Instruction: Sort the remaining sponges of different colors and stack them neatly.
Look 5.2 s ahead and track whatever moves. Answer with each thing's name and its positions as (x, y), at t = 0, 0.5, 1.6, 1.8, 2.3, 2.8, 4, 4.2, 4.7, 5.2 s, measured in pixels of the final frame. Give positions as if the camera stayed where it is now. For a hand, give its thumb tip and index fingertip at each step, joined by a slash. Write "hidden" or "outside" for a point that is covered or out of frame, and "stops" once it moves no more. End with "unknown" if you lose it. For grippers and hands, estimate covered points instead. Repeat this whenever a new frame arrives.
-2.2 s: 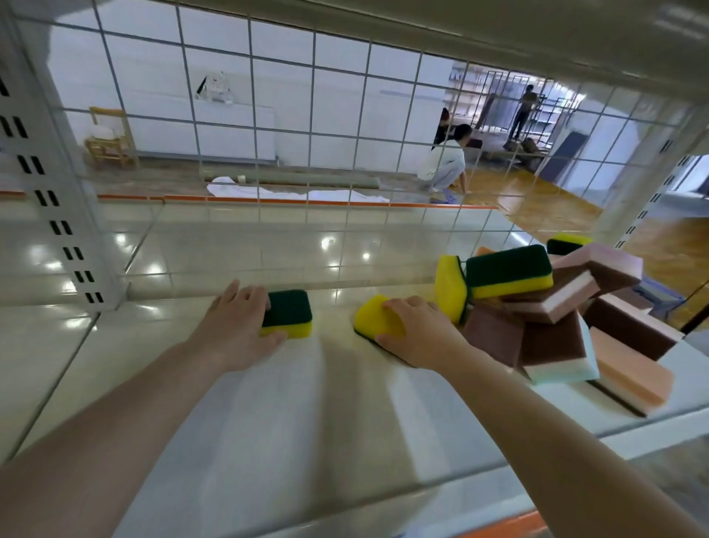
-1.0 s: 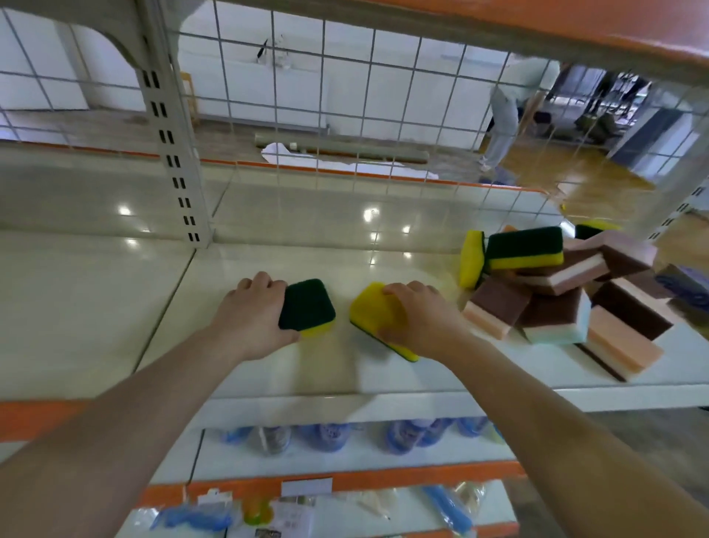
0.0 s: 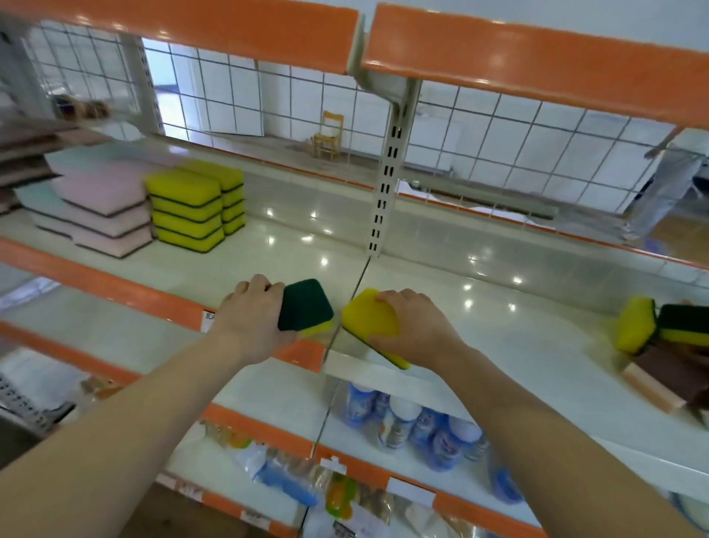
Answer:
yellow sponge with green scouring pad: (300, 308) (152, 303) (95, 266) (92, 263) (82, 262) (65, 255) (85, 255) (86, 256) (98, 235) (115, 243)
yellow sponge with green scouring pad: (374, 324) (194, 311) (124, 253) (129, 253) (111, 239) (95, 232) (50, 205) stops
left hand: (302, 327)/(286, 286) (153, 321)/(141, 273) (96, 273)/(85, 241) (92, 270)/(83, 239) (82, 270)/(74, 241) (65, 261)/(59, 234) (83, 257)/(72, 263) (85, 258)/(73, 266) (66, 235)/(84, 201) (79, 283)/(86, 213)
right hand: (364, 332)/(373, 288) (220, 324)/(243, 280) (163, 280)/(174, 250) (165, 279)/(173, 258) (148, 271)/(159, 250) (136, 266)/(149, 248) (117, 268)/(105, 229) (111, 265)/(113, 239) (125, 239)/(136, 216) (133, 230)/(147, 219)

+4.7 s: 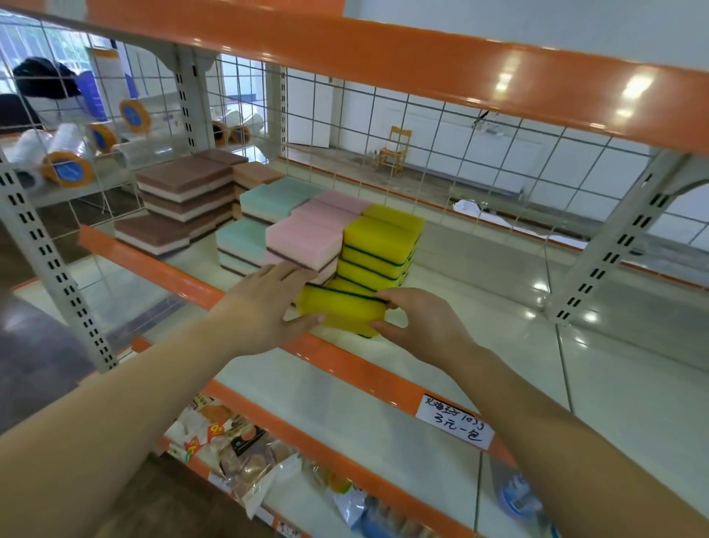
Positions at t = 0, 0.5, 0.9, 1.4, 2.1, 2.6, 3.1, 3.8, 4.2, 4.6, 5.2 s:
yellow sponge with green scouring pad: (341, 307) (351, 316) (352, 316) (347, 309) (361, 300) (361, 286) (353, 286) (352, 288) (356, 289) stops
left hand: (334, 317)/(320, 265) (304, 353)/(323, 279) (299, 356)/(322, 281) (327, 331)/(336, 265) (336, 310)/(343, 256) (318, 274)/(326, 224) (317, 271)/(324, 227) (317, 269)/(326, 226) (330, 284)/(334, 261) (364, 322)/(367, 313) (532, 390)/(544, 372)
right hand: (367, 314)/(367, 283) (383, 307)/(382, 290) (380, 318)/(385, 278) (373, 350)/(366, 269) (375, 327)/(380, 271) (370, 308)/(380, 267) (362, 310)/(370, 273) (360, 310)/(370, 279) (367, 317)/(382, 275) (410, 348)/(425, 303) (591, 437)/(594, 406)

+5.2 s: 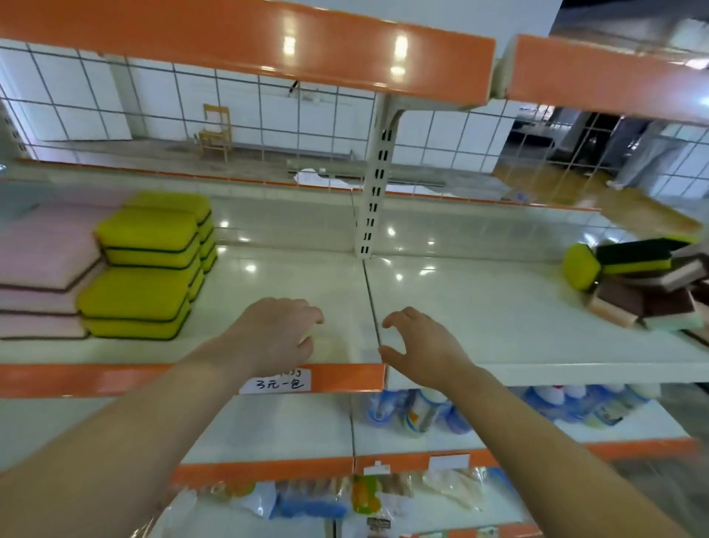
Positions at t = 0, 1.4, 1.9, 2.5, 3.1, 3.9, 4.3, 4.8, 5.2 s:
orange sponge with brown scouring pad: (616, 303) (616, 303) (616, 303) (624, 298) (621, 300) (618, 305) (635, 315) (615, 333) (575, 347)
orange sponge with brown scouring pad: hidden outside outside outside outside outside outside outside (681, 383)
left hand: (320, 324)/(332, 304) (591, 315)/(587, 304) (620, 315)/(609, 304) (645, 321)/(633, 287) (651, 321)/(624, 299) (645, 320)/(609, 298) (659, 331)/(624, 298) (639, 361)/(600, 321) (601, 384)/(561, 341)
right hand: (375, 341)/(378, 315) (657, 350)/(652, 332) (693, 336)/(693, 318) outside outside outside outside outside (702, 408)/outside

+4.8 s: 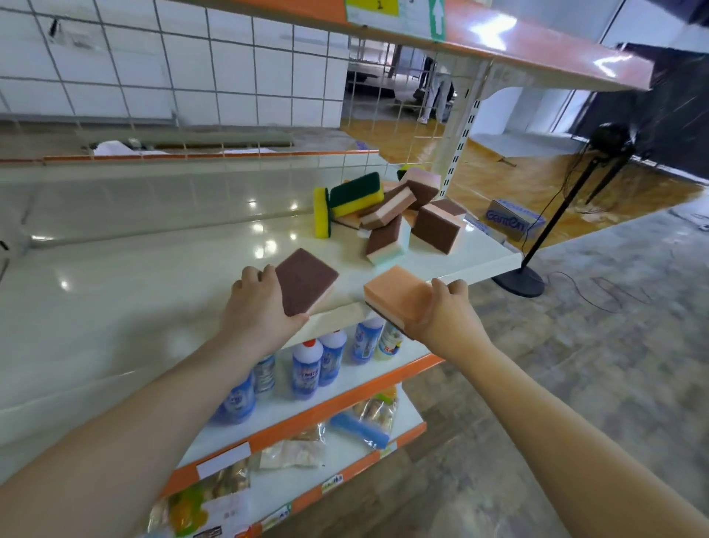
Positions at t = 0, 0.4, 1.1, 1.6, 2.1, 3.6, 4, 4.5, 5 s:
orange sponge with brown scouring pad: (302, 283) (246, 315) (61, 450) outside hidden hidden hidden hidden hidden
orange sponge with brown scouring pad: (400, 298) (351, 322) (224, 393) outside outside hidden hidden hidden hidden
left hand: (309, 311)/(274, 276) (255, 354)/(210, 316) (78, 498)/outside outside unknown
right hand: (400, 323)/(429, 285) (360, 343)/(381, 318) (238, 427)/(257, 359) outside outside unknown

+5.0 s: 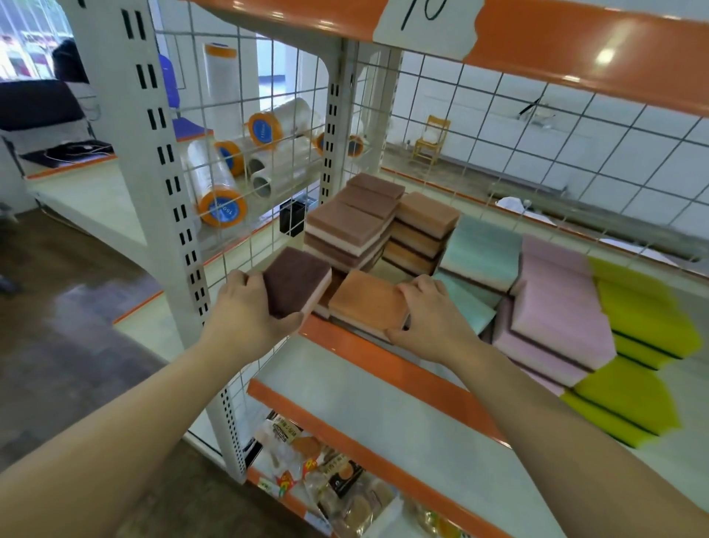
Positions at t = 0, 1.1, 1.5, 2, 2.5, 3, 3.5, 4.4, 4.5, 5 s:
orange sponge with brown scouring pad: (296, 284) (294, 279) (295, 278) (293, 281) (298, 276) (293, 274) (292, 278) (319, 317) (325, 316) (334, 316)
orange sponge with brown scouring pad: (369, 304) (385, 295) (377, 292) (373, 292) (383, 278) (386, 263) (389, 255) (406, 271) stops
left hand: (304, 307)/(270, 276) (301, 304)/(268, 276) (301, 301)/(269, 270) (300, 306)/(267, 274) (304, 297)/(271, 263) (300, 296)/(267, 257) (300, 301)/(265, 258) (318, 333)/(296, 289) (324, 331)/(301, 282) (331, 333)/(310, 281)
right hand: (380, 324)/(392, 284) (393, 320)/(403, 274) (382, 303)/(399, 277) (375, 307)/(379, 300) (366, 303)/(382, 296) (370, 288)/(382, 279) (370, 282)/(378, 265) (361, 337)/(338, 279) (361, 334)/(341, 277) (368, 319)/(349, 279)

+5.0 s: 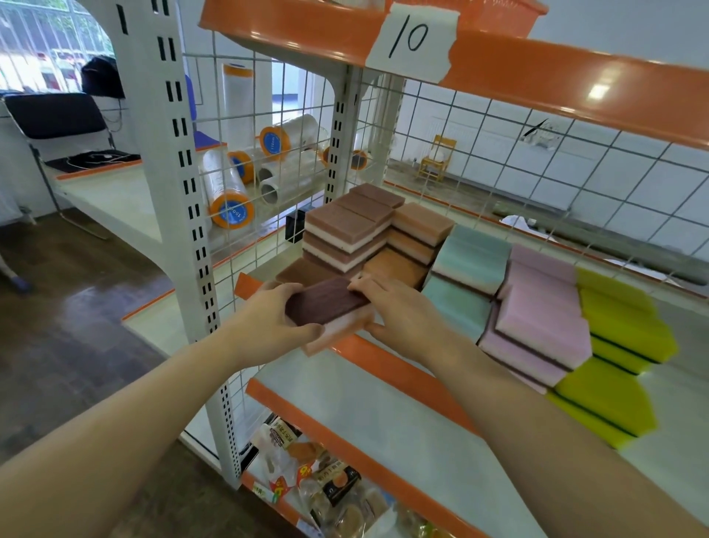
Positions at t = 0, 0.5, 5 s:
orange sponge with brown scouring pad: (329, 310) (346, 294) hidden
left hand: (325, 324)/(309, 277) (312, 342)/(306, 272) unknown
right hand: (360, 313)/(344, 277) (375, 303)/(367, 266) (440, 267)/(458, 250)

